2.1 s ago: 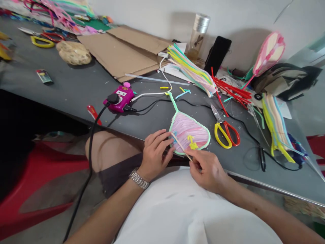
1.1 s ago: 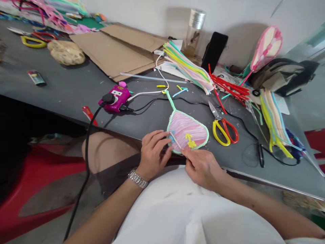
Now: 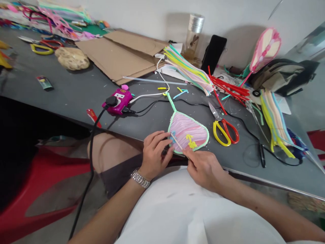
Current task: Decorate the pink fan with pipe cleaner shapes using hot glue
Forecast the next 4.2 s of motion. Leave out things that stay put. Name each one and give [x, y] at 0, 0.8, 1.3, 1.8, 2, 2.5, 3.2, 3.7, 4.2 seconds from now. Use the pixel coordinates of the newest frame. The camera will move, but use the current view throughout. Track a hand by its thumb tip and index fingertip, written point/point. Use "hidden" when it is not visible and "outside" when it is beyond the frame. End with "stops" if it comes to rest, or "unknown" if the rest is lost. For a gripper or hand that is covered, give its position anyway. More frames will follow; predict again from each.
pink fan with green rim and handle: [188, 132] [188, 132] [188, 132] [189, 130] [200, 97] [181, 84] [171, 104] [166, 104] [171, 104]
thin wooden stick: [181, 148] [185, 145] [257, 116] [282, 116] [282, 120] [263, 121] [248, 129] [274, 125] [285, 132]
left hand: [171, 147]/[173, 143] [171, 146]/[172, 142] [164, 131]/[170, 126] [176, 103]/[178, 106] [168, 93]/[170, 93] [195, 125]/[187, 125] [182, 140]/[173, 136] [178, 139]/[175, 136] [183, 140]/[179, 139]
right hand: [193, 160]/[183, 154] [198, 154]/[190, 148] [257, 131]/[258, 126] [273, 133]/[273, 129] [273, 132]/[268, 129] [252, 134]/[247, 133] [239, 142]/[234, 141] [270, 130]/[268, 126] [237, 159]/[230, 158]

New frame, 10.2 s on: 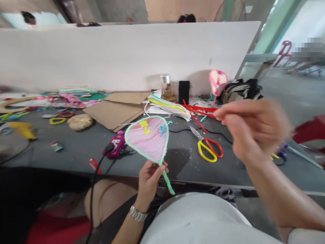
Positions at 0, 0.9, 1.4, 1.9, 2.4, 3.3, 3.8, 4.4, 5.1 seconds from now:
pink fan with green rim and handle: [149, 138] [156, 134] [136, 135] [135, 134] [133, 134] [139, 133] [162, 137] [165, 137] [150, 136]
long red pipe cleaner: [196, 119] [196, 119] [196, 119] [196, 119] [196, 119] [196, 119] [196, 119] [196, 121] [165, 164]
left hand: [164, 166]/[163, 164] [159, 164]/[161, 163] [147, 161]/[152, 160] [146, 161]/[151, 159] [146, 161]/[151, 159] [150, 161]/[152, 159] [166, 166]/[167, 167] [169, 165]/[169, 168] [164, 161]/[164, 161]

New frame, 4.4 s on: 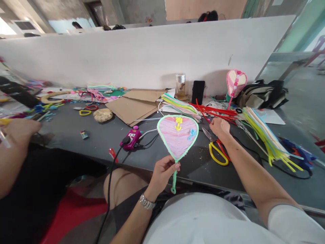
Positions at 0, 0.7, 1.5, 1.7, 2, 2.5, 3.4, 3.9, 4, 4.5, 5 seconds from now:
pink fan with green rim and handle: [178, 136] [164, 133] [164, 131] [163, 131] [167, 131] [177, 130] [179, 132] [179, 132] [178, 132] [174, 133] [172, 134]
long red pipe cleaner: [209, 123] [179, 161] [182, 170] [182, 174] [183, 175] [189, 164] [193, 172] [190, 172] [189, 171] [191, 165] [191, 174]
left hand: [181, 163]/[180, 166] [176, 159]/[175, 158] [166, 148]/[168, 149] [165, 146]/[168, 148] [168, 146]/[170, 149] [174, 147]/[176, 155] [177, 148]/[178, 154] [178, 151]/[178, 147] [176, 149]/[177, 147] [175, 147]/[175, 149] [173, 147]/[174, 148]
right hand: [212, 124]/[212, 125] [198, 175]/[200, 182] [201, 183]/[200, 187] [201, 186]/[198, 190] [196, 184]/[194, 185] [184, 159]/[177, 155] [182, 156]/[177, 153] [171, 165]/[168, 150] [174, 165]/[171, 152] [185, 158]/[190, 163] [180, 162]/[184, 165]

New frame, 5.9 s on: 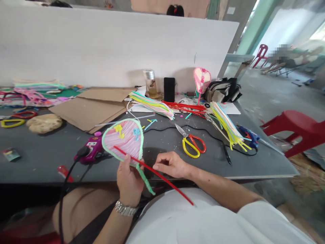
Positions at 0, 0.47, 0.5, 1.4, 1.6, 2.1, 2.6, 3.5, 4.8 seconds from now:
pink fan with green rim and handle: [124, 140] [126, 140] [126, 140] [133, 140] [134, 140] [134, 139] [133, 140] [150, 135] [126, 130]
long red pipe cleaner: [155, 172] [159, 171] [159, 171] [160, 176] [160, 177] [161, 178] [162, 174] [174, 173] [156, 164]
left hand: [131, 153]/[131, 159] [133, 153]/[133, 157] [134, 153]/[134, 157] [137, 155]/[140, 154] [138, 155]/[141, 155] [140, 155]/[143, 155] [141, 154]/[141, 155] [160, 148]/[159, 149] [143, 143]/[140, 143]
right hand: [151, 168]/[159, 171] [153, 164]/[161, 169] [153, 164]/[161, 169] [152, 173]/[160, 174] [152, 175]/[161, 176] [152, 176]/[159, 176] [153, 166]/[161, 168] [151, 142]/[154, 140] [151, 158]/[147, 159]

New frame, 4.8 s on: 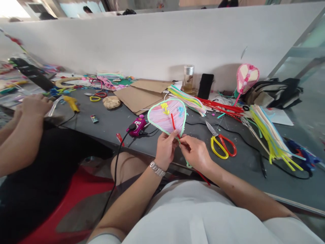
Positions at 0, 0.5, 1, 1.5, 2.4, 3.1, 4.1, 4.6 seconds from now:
pink fan with green rim and handle: [168, 117] [173, 121] [174, 121] [176, 121] [180, 120] [179, 121] stops
long red pipe cleaner: [187, 152] [189, 161] [194, 165] [196, 168] [193, 168] [193, 170] [194, 168] [199, 166]
left hand: [180, 130]/[176, 130] [181, 132]/[180, 131] [179, 134]/[181, 133] [179, 135]/[180, 135] [185, 137]/[185, 139] [185, 137]/[185, 137] [184, 140]/[185, 142] [186, 141]/[185, 145]
right hand: [182, 145]/[179, 145] [183, 150]/[179, 151] [184, 151]/[179, 143] [186, 153]/[177, 146] [183, 130]/[181, 130] [182, 131]/[180, 131] [185, 128]/[184, 132] [185, 126]/[184, 130]

